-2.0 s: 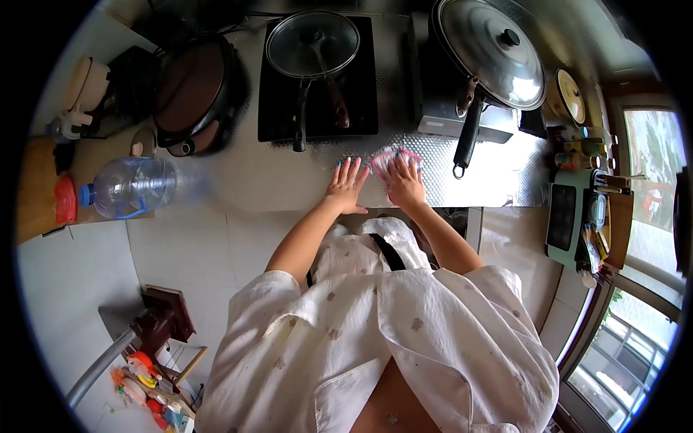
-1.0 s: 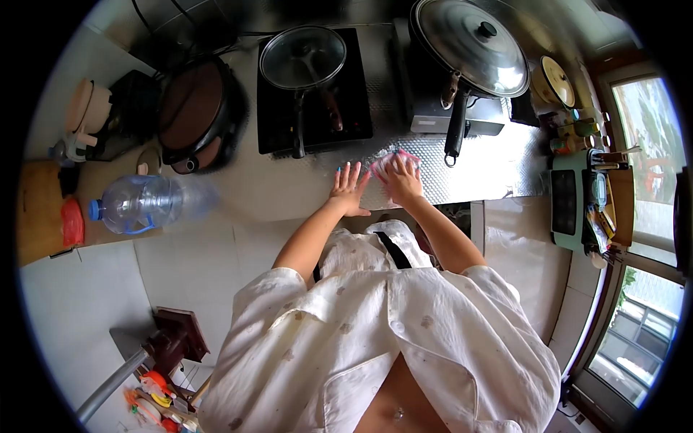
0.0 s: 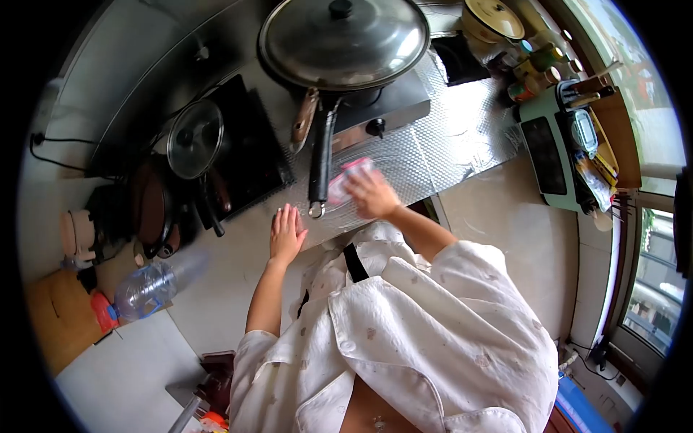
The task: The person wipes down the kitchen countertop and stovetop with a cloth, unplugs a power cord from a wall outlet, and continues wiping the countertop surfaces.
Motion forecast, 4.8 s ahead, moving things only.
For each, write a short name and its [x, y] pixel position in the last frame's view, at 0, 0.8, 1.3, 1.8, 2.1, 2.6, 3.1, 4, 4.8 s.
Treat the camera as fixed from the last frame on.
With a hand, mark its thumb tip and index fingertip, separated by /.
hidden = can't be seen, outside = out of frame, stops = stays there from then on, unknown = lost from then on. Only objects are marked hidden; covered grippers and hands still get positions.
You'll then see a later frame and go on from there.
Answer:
pink and white cloth: [350, 179] [395, 99] [404, 89] [406, 98] [425, 94] [310, 126] [323, 129] [367, 139] [418, 128]
left hand: [304, 232]/[291, 208] [320, 222]/[293, 199] unknown
right hand: [356, 207]/[342, 183] [383, 124]/[381, 106] [390, 109]/[393, 87] [391, 113]/[392, 98] [419, 102]/[420, 90] [310, 139]/[307, 131] [331, 139]/[313, 129] [379, 162]/[364, 151] [404, 154]/[409, 126]

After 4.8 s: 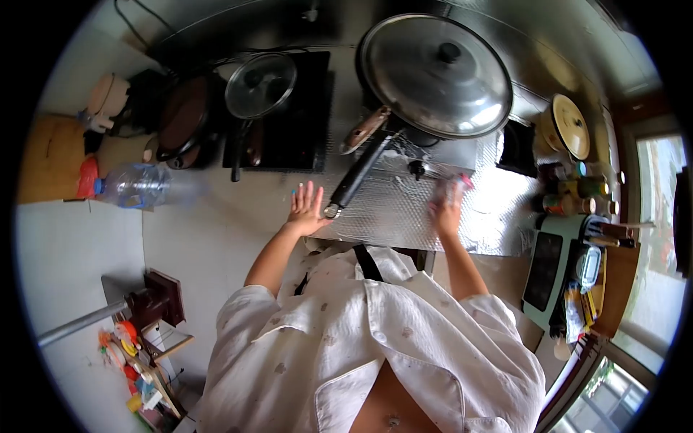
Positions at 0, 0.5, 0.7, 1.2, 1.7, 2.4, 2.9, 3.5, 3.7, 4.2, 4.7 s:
pink and white cloth: [452, 189] [396, 196] [298, 190] [329, 191] [273, 180] [323, 176] [317, 182] stops
black power cord with slim plug: [130, 26] [130, 26] [130, 26] [130, 26] [130, 26] [130, 26] [130, 26] [141, 23] [136, 29] [131, 36] [114, 38]
left hand: [328, 222]/[318, 189] [285, 217]/[283, 191] [250, 215]/[246, 193] [236, 211]/[225, 187] [240, 214]/[228, 187] [216, 191]/[213, 183] [108, 16]/[111, 17] outside outside outside/[130, 1] [113, 8]/[117, 7]
right hand: [427, 204]/[445, 183] [377, 216]/[386, 197] [292, 215]/[290, 194] [315, 217]/[322, 192] [267, 207]/[260, 182] [300, 192]/[312, 173] [290, 195]/[307, 175] stops

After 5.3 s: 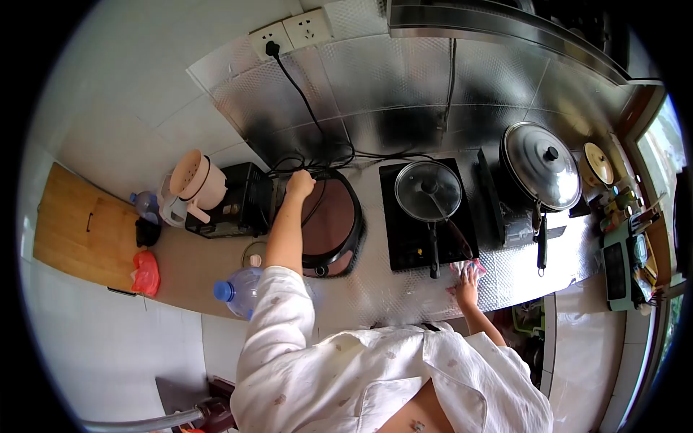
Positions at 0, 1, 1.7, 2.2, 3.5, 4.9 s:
black power cord with round plug: [304, 100] [301, 92] [301, 94] [305, 101] [289, 116] [288, 121]
left hand: [312, 180]/[305, 181] [274, 45]/[259, 53] [278, 50]/[263, 56] [285, 66]/[286, 73] [274, 78]/[281, 87] [274, 92]/[283, 102]

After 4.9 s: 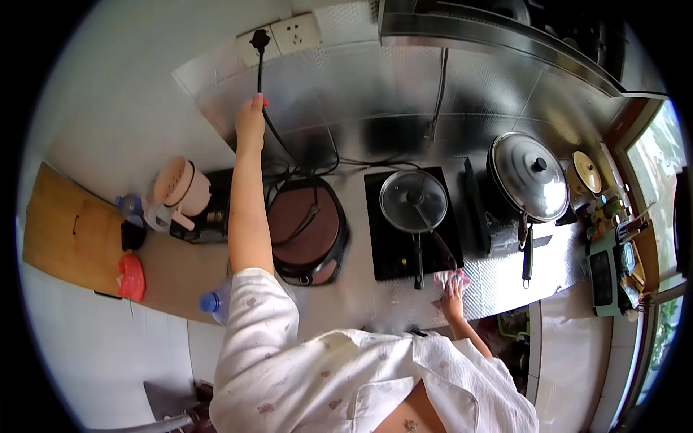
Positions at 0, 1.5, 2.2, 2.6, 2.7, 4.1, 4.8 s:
pink and white cloth: [452, 281] [413, 259] [407, 260] [397, 261] [402, 263] [388, 258] [383, 272]
black power cord with round plug: [273, 130] [324, 228] stops
left hand: [259, 100]/[268, 111] [379, 280]/[379, 264] [376, 282]/[377, 264] [376, 282]/[377, 265] [375, 282]/[377, 265] [377, 284]/[375, 273] [359, 278]/[358, 276]
right hand: [431, 303]/[446, 279] [402, 277]/[403, 260] [408, 280]/[398, 266] [394, 284]/[388, 268] [399, 289]/[393, 270] [387, 276]/[381, 268] [387, 293]/[377, 281]

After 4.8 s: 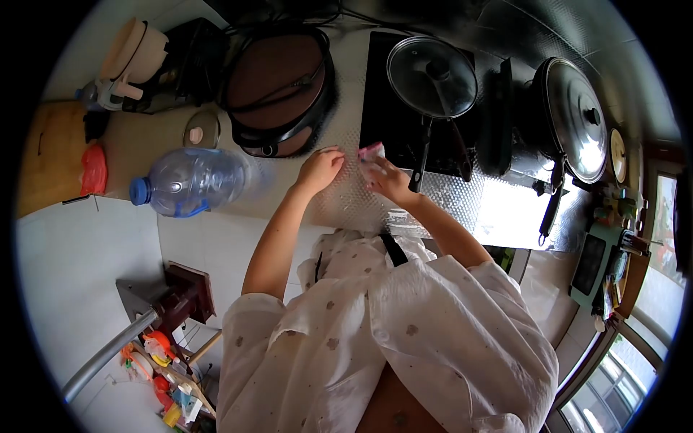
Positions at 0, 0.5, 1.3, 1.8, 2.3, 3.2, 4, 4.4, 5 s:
pink and white cloth: [371, 156] [384, 127] [381, 96] [388, 132] [456, 148] [464, 140] [389, 177] [447, 187] [366, 162]
left hand: [338, 158]/[338, 155] [360, 169]/[362, 146] [387, 109]/[375, 92] [383, 154]/[389, 134] [449, 167]/[458, 149] [379, 175]/[392, 148] [325, 216]/[321, 191] [320, 220]/[305, 192] [323, 220]/[304, 190]
right hand: [371, 183]/[362, 166] [369, 145]/[370, 125] [419, 173]/[435, 143] [419, 171]/[434, 143] [437, 182]/[451, 157] [442, 158]/[455, 139] [373, 188]/[384, 167] [449, 209]/[456, 192] [367, 183]/[365, 164]

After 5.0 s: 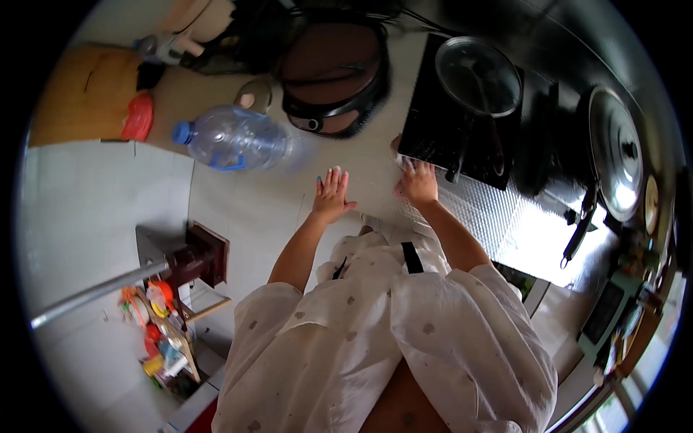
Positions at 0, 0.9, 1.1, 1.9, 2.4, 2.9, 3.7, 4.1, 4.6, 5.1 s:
pink and white cloth: [405, 155] [429, 188] [429, 188] [429, 188] [429, 188] [429, 188] [429, 188] hidden hidden hidden
small glass lid with pink knob: [252, 97] [252, 97] [252, 97] [252, 97] [252, 97] [254, 103] [199, 109] [148, 56] [188, 3] [196, 1]
left hand: [352, 205]/[341, 172] [275, 207]/[273, 197] [241, 218]/[240, 213] [193, 166]/[189, 166] [196, 138]/[197, 133] [190, 129]/[191, 126] [192, 105]/[192, 103] [189, 91]/[190, 89] stops
right hand: [402, 177]/[404, 158] [355, 186]/[352, 173] [286, 191]/[286, 183] [195, 155]/[193, 154] [229, 108]/[235, 107] [246, 99]/[255, 100] [190, 110]/[191, 110] [137, 57]/[136, 55] [171, 5]/outside [181, 0]/outside

